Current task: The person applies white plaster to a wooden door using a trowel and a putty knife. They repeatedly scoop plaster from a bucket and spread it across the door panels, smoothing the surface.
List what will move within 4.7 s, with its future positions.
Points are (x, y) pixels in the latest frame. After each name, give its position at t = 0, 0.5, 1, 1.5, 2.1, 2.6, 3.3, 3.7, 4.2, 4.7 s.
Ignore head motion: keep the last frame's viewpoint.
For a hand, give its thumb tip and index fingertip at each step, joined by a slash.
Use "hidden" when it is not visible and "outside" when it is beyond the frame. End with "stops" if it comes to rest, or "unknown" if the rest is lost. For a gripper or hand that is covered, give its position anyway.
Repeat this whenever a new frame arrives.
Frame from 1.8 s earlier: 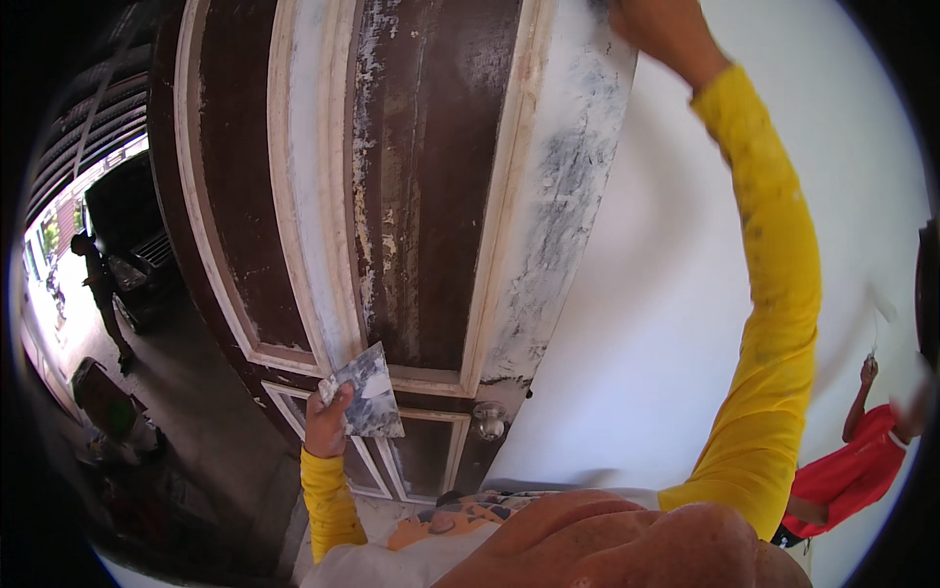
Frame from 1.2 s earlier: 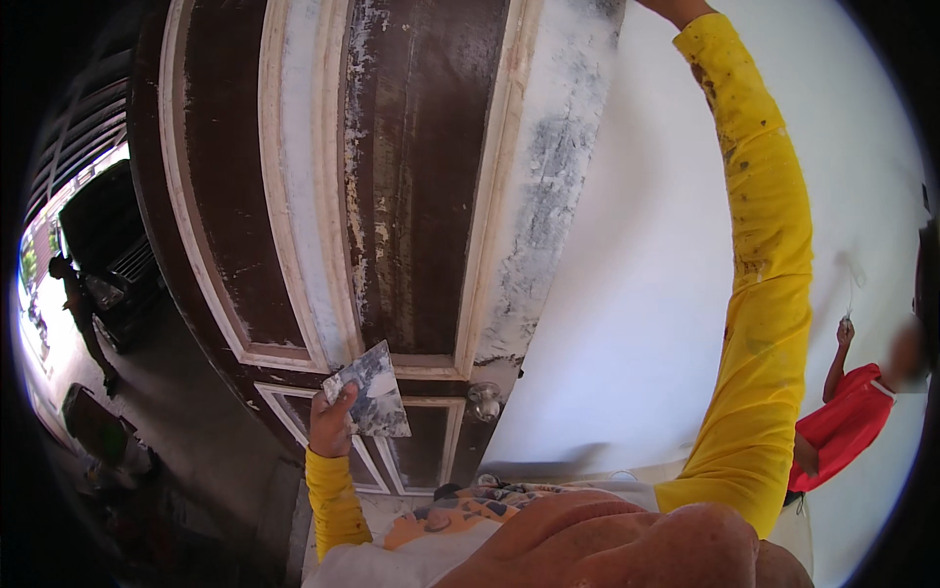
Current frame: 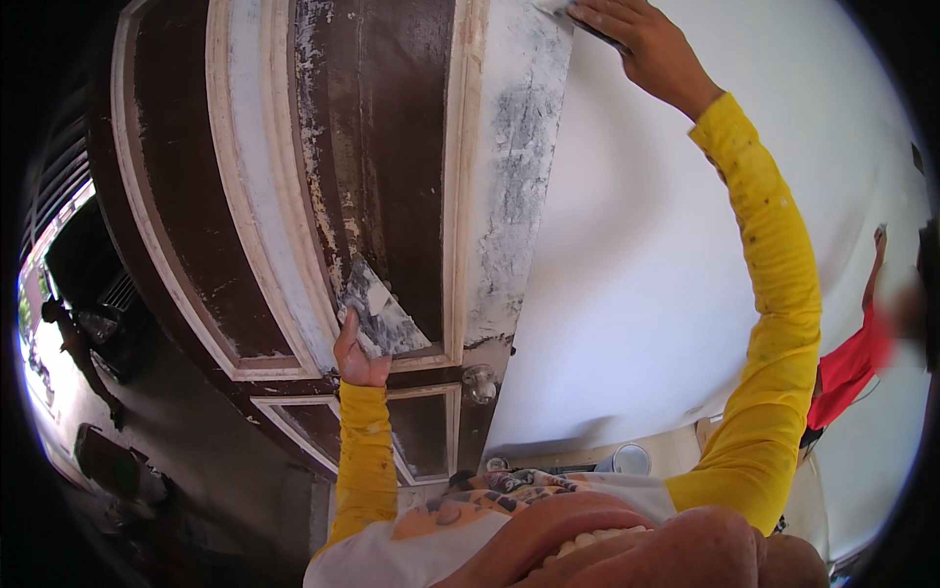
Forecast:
plaster-smeared metal scraper blade: (378, 316) (390, 308) (395, 308) (392, 307) (396, 301) (485, 474) (502, 484) (528, 502) (611, 460) (608, 444)
plaster-smeared metal scraper blade: (576, 18) (586, 16) (595, 15) (607, 112) (559, 430) (598, 486) (561, 516) (589, 504) (680, 511) (656, 500)
left hand: (347, 313)/(361, 288) (358, 316)/(369, 292) (363, 317)/(372, 297) (356, 314)/(369, 297) (362, 307)/(372, 290) (467, 464)/(481, 454) (492, 473)/(515, 474) (524, 489)/(543, 485) (597, 461)/(611, 456) (590, 430)/(608, 418)
right hand: (621, 29)/(579, 7) (675, 1)/outside (603, 8)/outside (631, 125)/(623, 108) (565, 434)/(561, 420) (605, 486)/(600, 477) (583, 522)/(569, 509) (597, 513)/(587, 500) (687, 521)/(670, 511) (676, 504)/(663, 493)

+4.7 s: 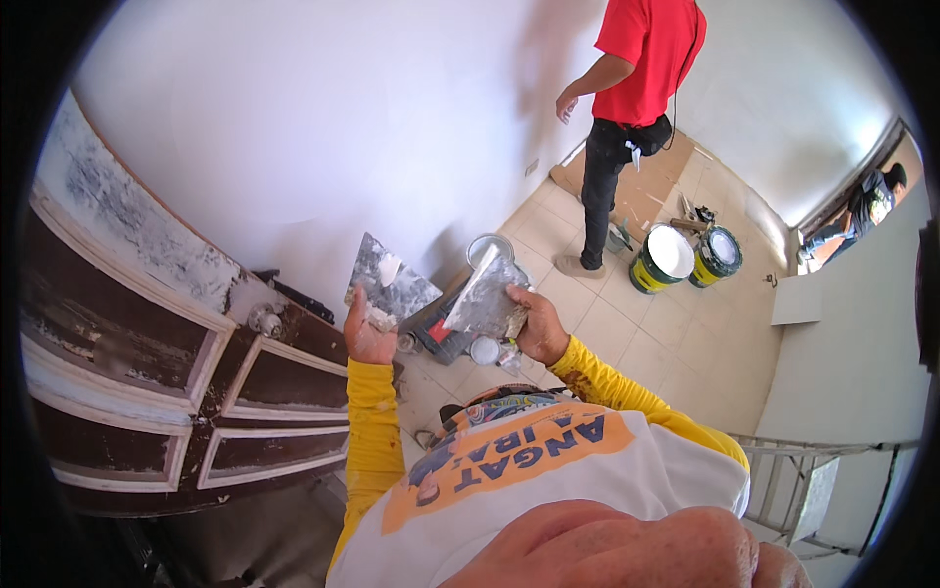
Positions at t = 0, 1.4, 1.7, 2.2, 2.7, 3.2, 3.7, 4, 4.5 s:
plaster-smeared metal scraper blade: (386, 284) (327, 330) (320, 364) (295, 371) (262, 353) (221, 326) (308, 433) (310, 442) (313, 454)
plaster-smeared metal scraper blade: (488, 295) (359, 322) (438, 307) (404, 316) (300, 298) (328, 345) (307, 262) (283, 246) (240, 209)
left hand: (354, 288)/(368, 262) (319, 346)/(334, 318) (289, 386)/(295, 358) (276, 389)/(274, 369) (258, 355)/(261, 356) (228, 332)/(231, 336) (296, 439)/(301, 433) (297, 449)/(304, 448) (300, 463)/(302, 460)
right hand: (511, 286)/(492, 282) (406, 303)/(358, 337) (474, 302)/(438, 304) (423, 322)/(398, 314) (340, 297)/(291, 309) (343, 349)/(314, 344) (310, 241)/(296, 239) (271, 231)/(266, 234) (230, 191)/(226, 196)

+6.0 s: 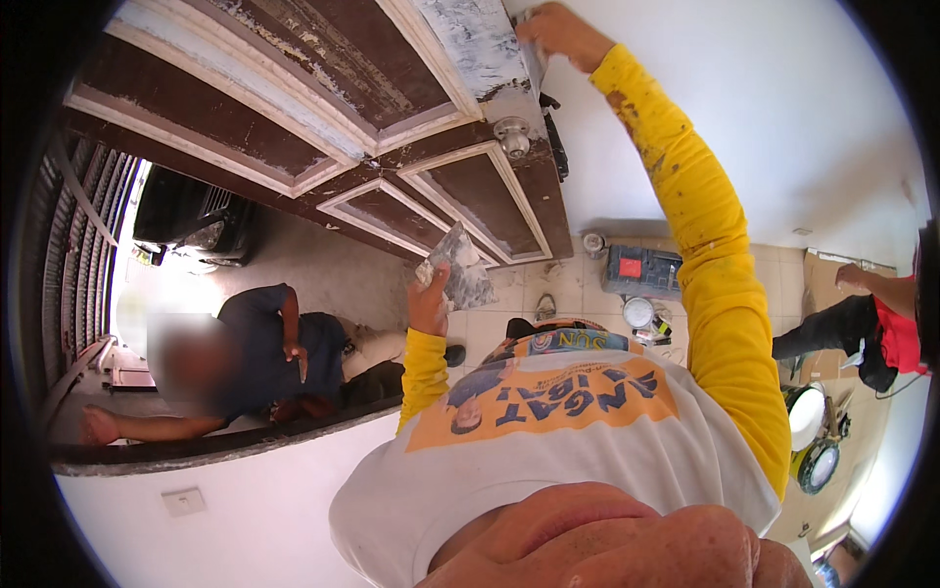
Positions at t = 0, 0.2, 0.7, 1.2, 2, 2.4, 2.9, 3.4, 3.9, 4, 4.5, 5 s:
plaster-smeared metal scraper blade: (460, 269) (458, 276) (460, 280) (495, 307) (502, 323) (512, 314) (413, 136) (413, 118) (445, 155) (488, 175) (472, 279) (451, 278)
plaster-smeared metal scraper blade: (530, 47) (560, 44) (553, 140) (572, 89) (549, 75) (539, 102) (527, 98) (562, 104) (574, 15) (571, 89) (567, 115) (614, 119)
left hand: (443, 266)/(447, 264) (441, 271)/(444, 272) (444, 280)/(444, 270) (481, 304)/(482, 295) (486, 320)/(490, 312) (497, 308)/(498, 297) (382, 148)/(390, 116) (385, 128)/(392, 107) (415, 159)/(427, 138) (452, 176)/(467, 157) (446, 278)/(457, 261) (428, 276)/(441, 261)
right hand: (519, 38)/(516, 42) (560, 34)/(555, 37) (581, 133)/(568, 127) (576, 119)/(550, 89) (540, 103)/(512, 78) (536, 124)/(510, 102) (536, 125)/(506, 103) (567, 123)/(549, 94) (589, 30)/(570, 0) (579, 106)/(551, 76) (563, 104)/(550, 93) (633, 125)/(622, 107)

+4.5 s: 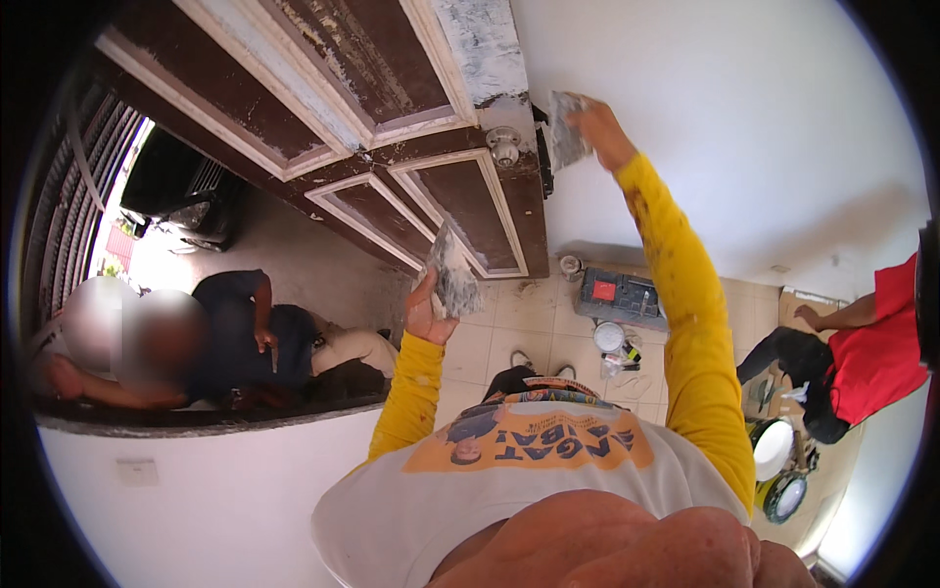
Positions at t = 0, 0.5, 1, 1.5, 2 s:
plaster-smeared metal scraper blade: (454, 273) (433, 270) (534, 218) (536, 148) (506, 216)
plaster-smeared metal scraper blade: (570, 128) (614, 137) (651, 198) (604, 198) (584, 124)
left hand: (428, 268)/(441, 254) (411, 265)/(426, 252) (509, 206)/(527, 194) (533, 170)/(524, 149) (503, 231)/(507, 207)
right hand: (568, 117)/(556, 105) (632, 145)/(624, 127) (658, 223)/(658, 195) (629, 172)/(611, 173) (598, 121)/(587, 108)

